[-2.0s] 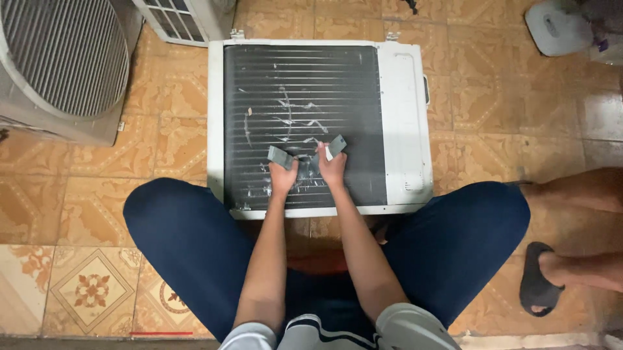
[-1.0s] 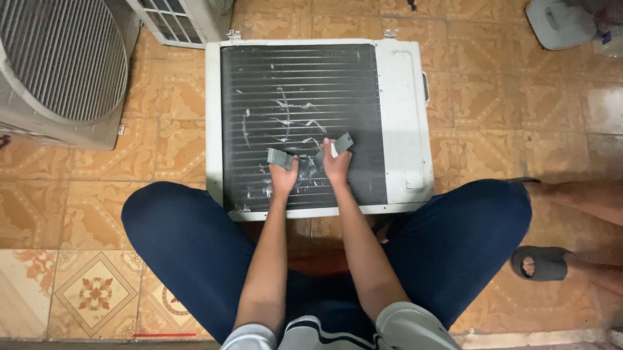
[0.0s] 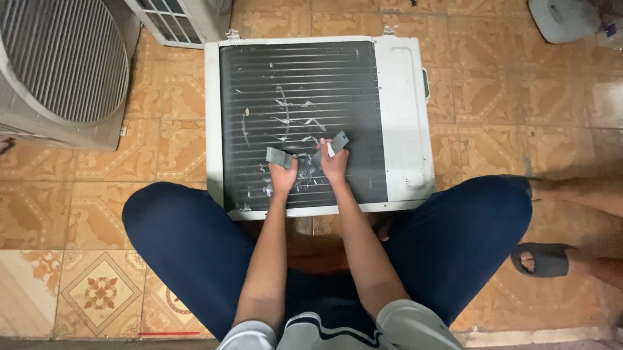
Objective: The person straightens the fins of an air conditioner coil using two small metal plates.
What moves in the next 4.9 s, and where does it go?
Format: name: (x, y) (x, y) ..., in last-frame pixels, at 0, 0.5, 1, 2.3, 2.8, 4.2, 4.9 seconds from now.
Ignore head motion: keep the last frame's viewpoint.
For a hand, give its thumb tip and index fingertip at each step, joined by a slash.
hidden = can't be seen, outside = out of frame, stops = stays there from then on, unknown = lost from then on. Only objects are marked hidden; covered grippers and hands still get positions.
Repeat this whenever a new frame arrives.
small grey metal plate: (280, 158) (277, 164) (280, 160) (280, 201) (283, 211) (278, 186) (288, 215)
small grey metal plate: (336, 144) (333, 147) (335, 150) (327, 203) (337, 209) (345, 175) (336, 210)
left hand: (294, 158)/(291, 157) (292, 162)/(286, 158) (294, 158)/(287, 155) (290, 204)/(284, 205) (292, 201)/(289, 203) (287, 182)/(286, 178) (298, 220)/(294, 215)
right hand: (322, 139)/(318, 148) (321, 141)/(317, 146) (320, 144)/(321, 147) (315, 202)/(315, 196) (329, 199)/(328, 192) (336, 169)/(335, 162) (323, 215)/(328, 198)

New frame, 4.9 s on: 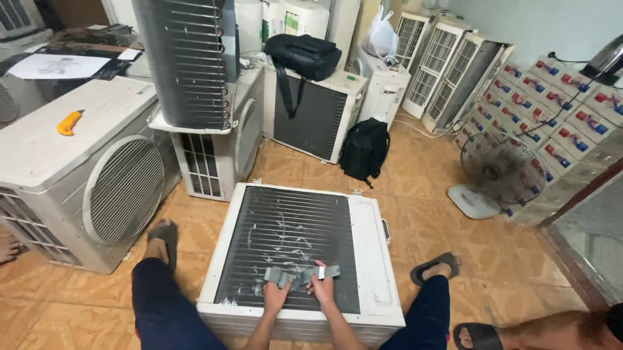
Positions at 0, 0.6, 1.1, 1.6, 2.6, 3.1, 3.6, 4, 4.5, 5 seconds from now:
small grey metal plate: (279, 277) (277, 229) (279, 231) (281, 229) stops
small grey metal plate: (323, 272) (326, 226) stops
left hand: (289, 282)/(284, 279) (291, 231)/(282, 228) (291, 229)/(291, 236) (294, 233)/(293, 242) (296, 237)/(291, 244) (296, 236)/(290, 242) stops
right hand: (312, 276)/(317, 261) (317, 223)/(320, 222) (315, 226)/(321, 221) (315, 223)/(311, 234) (311, 232)/(308, 239) (312, 232)/(309, 238) (312, 231)/(311, 243) (311, 231)/(310, 245) (311, 231)/(308, 237) (312, 232)/(309, 234)

